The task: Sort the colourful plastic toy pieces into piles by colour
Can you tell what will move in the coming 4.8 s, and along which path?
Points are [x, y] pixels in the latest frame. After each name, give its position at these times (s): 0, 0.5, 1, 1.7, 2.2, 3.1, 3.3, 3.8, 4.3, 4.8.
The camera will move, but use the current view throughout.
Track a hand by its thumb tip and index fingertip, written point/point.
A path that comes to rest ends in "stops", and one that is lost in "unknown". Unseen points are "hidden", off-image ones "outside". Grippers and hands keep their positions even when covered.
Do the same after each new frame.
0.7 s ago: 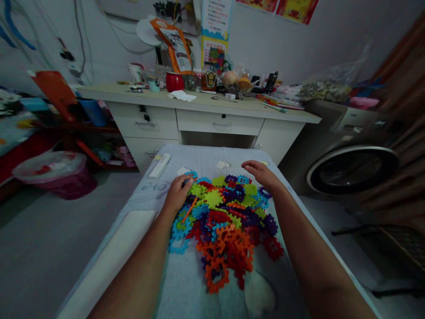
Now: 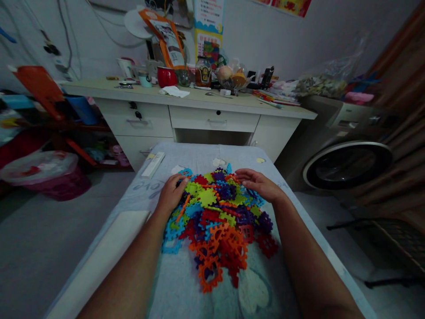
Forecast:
lime green toothed piece: hidden [234, 183] [239, 186] [256, 170] [254, 162] stops
light blue toothed piece: hidden [225, 168] [225, 168] [225, 168] [225, 168] [225, 168] [225, 169] [224, 168] [233, 165] [261, 178]
right hand: [241, 185]/[234, 175] [240, 188]/[237, 181] [240, 190]/[238, 184] [258, 166]/[261, 165] [258, 166]/[257, 162] [229, 174]/[224, 168] [229, 177]/[225, 173] [228, 174]/[225, 166] [234, 172]/[232, 163] [261, 184]/[262, 175]

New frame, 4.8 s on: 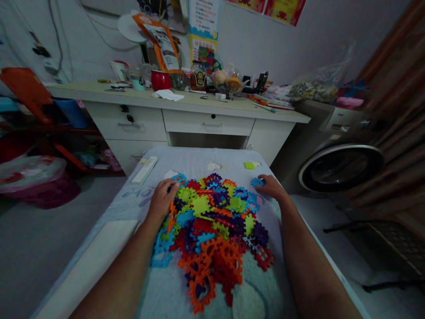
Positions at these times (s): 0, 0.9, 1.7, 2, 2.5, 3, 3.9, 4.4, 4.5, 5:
light blue toothed piece: [241, 192] [240, 191] [267, 176] hidden hidden hidden hidden hidden hidden hidden
purple square frame piece: hidden hidden hidden hidden hidden hidden [242, 193] [232, 167] [229, 163] [221, 165]
right hand: [256, 188]/[258, 179] [240, 196]/[239, 189] [271, 179]/[271, 178] [264, 183]/[265, 183] [259, 186]/[259, 176] [262, 184]/[264, 173] [248, 194]/[247, 193] [237, 170]/[238, 169] [235, 166]/[234, 165] [229, 168]/[225, 166]

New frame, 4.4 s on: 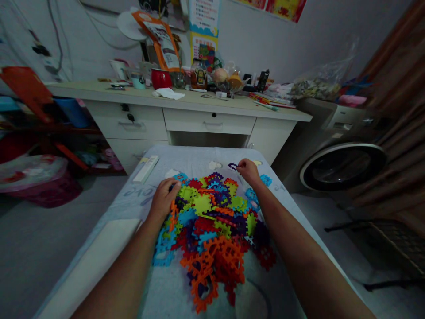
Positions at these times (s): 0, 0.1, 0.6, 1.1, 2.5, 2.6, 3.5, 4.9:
purple square frame piece: [233, 166] [230, 162] [221, 164] stops
lime green toothed piece: hidden hidden [231, 187] [230, 186] [252, 162] [252, 159] [251, 164] [251, 164]
right hand: [238, 169]/[239, 168] [236, 165]/[235, 164] [230, 167]/[225, 165] [227, 180]/[219, 177] [258, 164]/[257, 163] [260, 163]/[257, 161] [262, 182]/[263, 174] [265, 186]/[261, 188]

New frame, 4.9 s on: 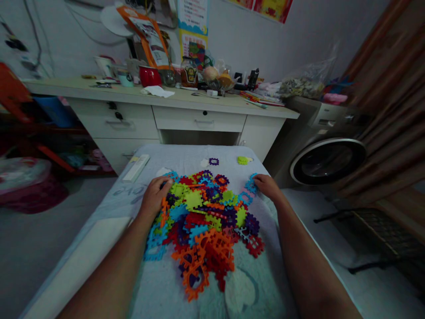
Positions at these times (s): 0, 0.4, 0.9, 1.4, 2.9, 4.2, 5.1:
light blue toothed piece: [250, 187] [250, 186] [257, 177] [257, 177] [257, 175] hidden hidden
light blue square frame piece: [245, 198] [245, 198] [245, 198] [245, 198] [245, 190] [257, 175] [253, 176]
right hand: [256, 181]/[252, 183] [250, 192]/[252, 184] [255, 181]/[260, 177] [253, 180]/[262, 172] [246, 192]/[246, 185] [259, 178]/[257, 169] [229, 196]/[226, 189]

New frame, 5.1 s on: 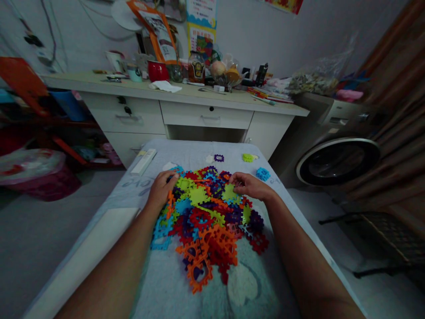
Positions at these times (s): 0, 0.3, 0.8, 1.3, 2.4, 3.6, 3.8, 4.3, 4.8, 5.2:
lime green toothed piece: [230, 191] [230, 186] [247, 155] stops
purple gear piece: hidden hidden hidden hidden [223, 177] [216, 157] stops
red toothed frame piece: hidden hidden hidden hidden hidden [226, 178] [226, 178] [227, 178] [223, 179] [249, 178]
right hand: [234, 192]/[231, 185] [233, 188]/[232, 181] [248, 153]/[251, 153] [248, 156]/[245, 153] [227, 184]/[224, 179] [219, 159]/[220, 154] [226, 166]/[225, 163] [222, 181]/[224, 179] [213, 178]/[211, 177] [249, 174]/[249, 168]

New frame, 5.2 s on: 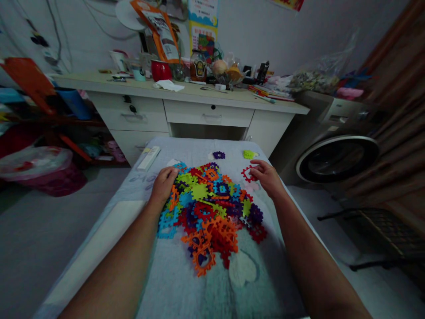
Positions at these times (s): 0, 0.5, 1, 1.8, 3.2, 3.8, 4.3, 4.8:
red toothed frame piece: [250, 174] [270, 188] [272, 188] [273, 188] hidden hidden hidden hidden
red toothed piece: hidden hidden hidden [251, 195] [274, 185] [274, 189] stops
orange toothed piece: hidden [243, 196] [243, 196] [243, 196] [243, 196] [243, 196] [243, 192] [249, 186]
right hand: [249, 170]/[249, 164] [268, 185]/[272, 179] [273, 194]/[273, 180] [252, 198]/[252, 198] [270, 187]/[277, 180] [248, 198]/[247, 191] [245, 195]/[245, 191] [254, 191]/[254, 187]

